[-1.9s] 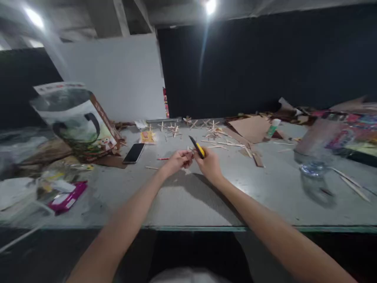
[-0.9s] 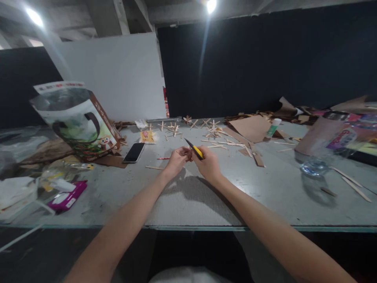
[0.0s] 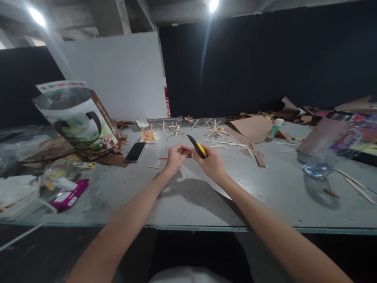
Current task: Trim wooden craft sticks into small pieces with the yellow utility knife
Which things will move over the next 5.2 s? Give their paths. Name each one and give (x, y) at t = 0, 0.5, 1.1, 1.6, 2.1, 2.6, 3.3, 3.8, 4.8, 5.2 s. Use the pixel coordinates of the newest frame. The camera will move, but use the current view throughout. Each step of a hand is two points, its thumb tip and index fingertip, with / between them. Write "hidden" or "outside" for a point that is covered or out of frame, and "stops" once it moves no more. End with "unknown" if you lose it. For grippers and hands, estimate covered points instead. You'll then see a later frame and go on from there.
yellow and black utility knife: (198, 148) (201, 146) (198, 148) (198, 150) (199, 155) (200, 157) (200, 154) (203, 146) (199, 151) (199, 151)
thin wooden craft stick: (188, 150) (188, 149) (188, 152) (188, 153) (191, 156) (194, 158) (186, 153) (187, 151) (190, 153) (191, 153)
left hand: (195, 150)/(189, 152) (187, 146)/(187, 150) (186, 151)/(189, 156) (188, 154)/(188, 159) (186, 154)/(192, 160) (187, 154)/(194, 159) (184, 153)/(188, 159) (186, 152)/(190, 156) (190, 153)/(191, 157) (190, 154)/(192, 157)
right hand: (195, 152)/(194, 155) (195, 151)/(196, 153) (190, 154)/(192, 157) (190, 155)/(196, 160) (190, 159)/(200, 162) (190, 162)/(201, 164) (193, 161)/(202, 162) (193, 151)/(198, 154) (191, 154)/(198, 159) (192, 155)/(199, 160)

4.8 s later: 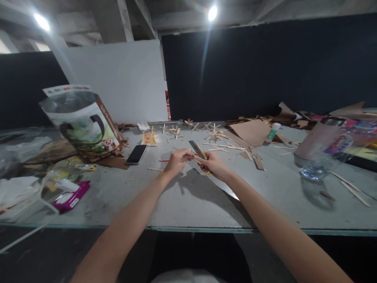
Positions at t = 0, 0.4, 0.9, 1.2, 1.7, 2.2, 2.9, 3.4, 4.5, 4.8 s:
thin wooden craft stick: (191, 156) (192, 156) (181, 143) (186, 142) (190, 143) (190, 143) (189, 146) (187, 148) (194, 155) (194, 154)
left hand: (191, 156)/(192, 160) (191, 157)/(192, 160) (182, 143)/(179, 147) (185, 142)/(184, 147) (191, 147)/(189, 150) (189, 145)/(188, 151) (189, 148)/(187, 155) (187, 147)/(184, 157) (195, 161)/(198, 158) (195, 162)/(199, 160)
right hand: (192, 156)/(198, 161) (192, 158)/(199, 162) (195, 152)/(203, 159) (194, 150)/(200, 155) (196, 152)/(193, 148) (196, 154)/(193, 148) (195, 154)/(192, 151) (194, 157)/(192, 155) (195, 153)/(198, 157) (195, 153)/(200, 158)

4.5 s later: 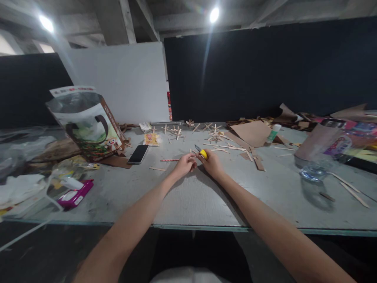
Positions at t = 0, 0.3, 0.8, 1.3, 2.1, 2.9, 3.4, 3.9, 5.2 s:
left hand: (196, 161)/(199, 158) (196, 162)/(199, 160) (196, 163)/(201, 159) (197, 161)/(200, 160) (197, 160)/(200, 162) (196, 162)/(199, 161) (196, 163)/(199, 161) (196, 163)/(199, 161) (193, 154)/(190, 156)

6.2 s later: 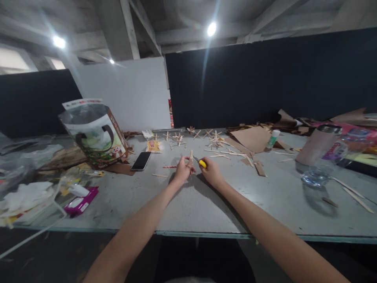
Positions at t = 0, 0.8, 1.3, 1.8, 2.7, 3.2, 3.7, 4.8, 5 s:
thin wooden craft stick: (191, 156) (195, 162) (195, 162) (196, 161) (184, 151) (187, 152) (188, 153) (191, 153) (191, 154)
left hand: (195, 158)/(191, 160) (202, 163)/(193, 167) (202, 163)/(194, 167) (202, 162)/(198, 169) (188, 153)/(187, 154) (191, 156)/(189, 156) (191, 158)/(190, 156) (190, 161)/(192, 157) (190, 162)/(192, 157)
right hand: (200, 166)/(198, 165) (198, 163)/(198, 165) (198, 162)/(201, 166) (200, 157)/(202, 164) (200, 158)/(198, 162) (196, 162)/(195, 169) stops

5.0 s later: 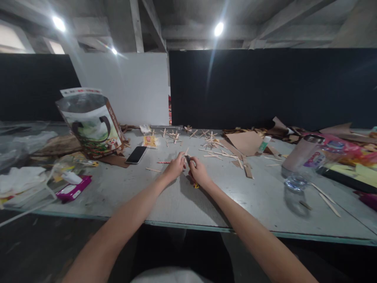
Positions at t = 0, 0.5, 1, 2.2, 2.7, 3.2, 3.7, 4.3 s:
left hand: (184, 160)/(186, 155) (183, 159)/(186, 155) (185, 155)/(187, 155) (184, 153)/(183, 159) (184, 153)/(183, 159) (184, 152)/(182, 159) stops

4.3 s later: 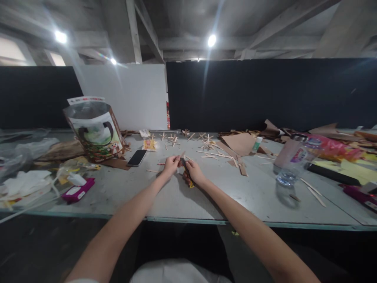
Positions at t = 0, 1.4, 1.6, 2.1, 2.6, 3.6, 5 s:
left hand: (183, 154)/(180, 163) (186, 160)/(183, 160) stops

